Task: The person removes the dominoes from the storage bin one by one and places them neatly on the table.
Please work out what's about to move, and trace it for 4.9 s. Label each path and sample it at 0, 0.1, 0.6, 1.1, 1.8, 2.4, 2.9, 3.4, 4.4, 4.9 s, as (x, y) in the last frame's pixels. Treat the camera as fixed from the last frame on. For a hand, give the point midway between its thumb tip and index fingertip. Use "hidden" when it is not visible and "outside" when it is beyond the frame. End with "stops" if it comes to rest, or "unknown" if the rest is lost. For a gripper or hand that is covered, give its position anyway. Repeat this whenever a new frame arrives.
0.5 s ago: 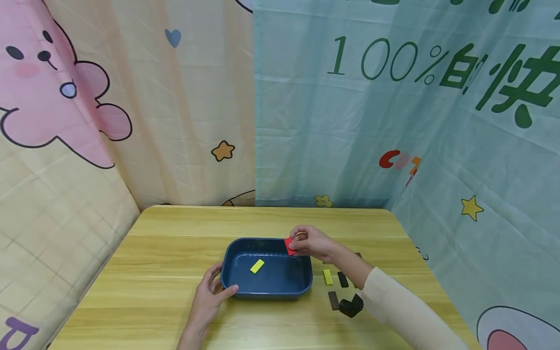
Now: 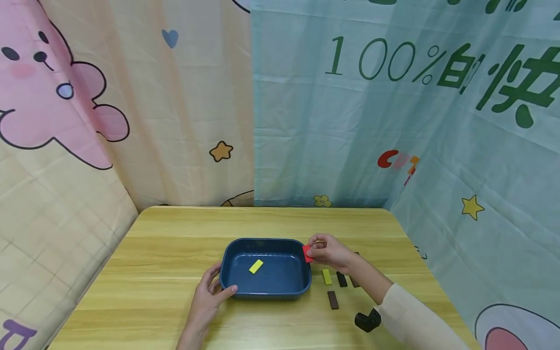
red domino: (308, 254) (311, 258) (327, 273) (342, 281) (348, 299) stops
right hand: (305, 252) (309, 255) (325, 270) (341, 278) (347, 299) (348, 295) (334, 273) (315, 266) (283, 254) (263, 261)

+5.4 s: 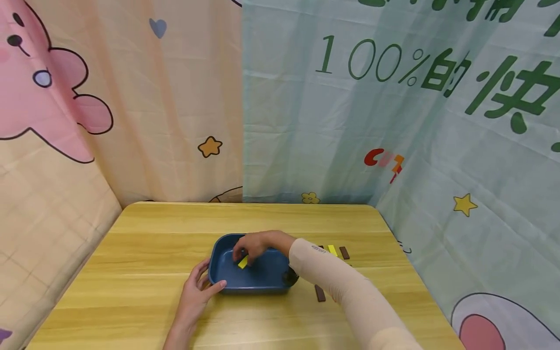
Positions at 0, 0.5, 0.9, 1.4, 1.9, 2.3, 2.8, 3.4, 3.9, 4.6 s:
yellow domino: (244, 262) (244, 264) (246, 262) (254, 254) (258, 250) (274, 250) (298, 258) (316, 271) (324, 274) (344, 285)
right hand: (239, 265) (240, 270) (243, 266) (247, 257) (251, 249) (270, 247) (293, 256) (312, 268) (320, 271) (339, 282)

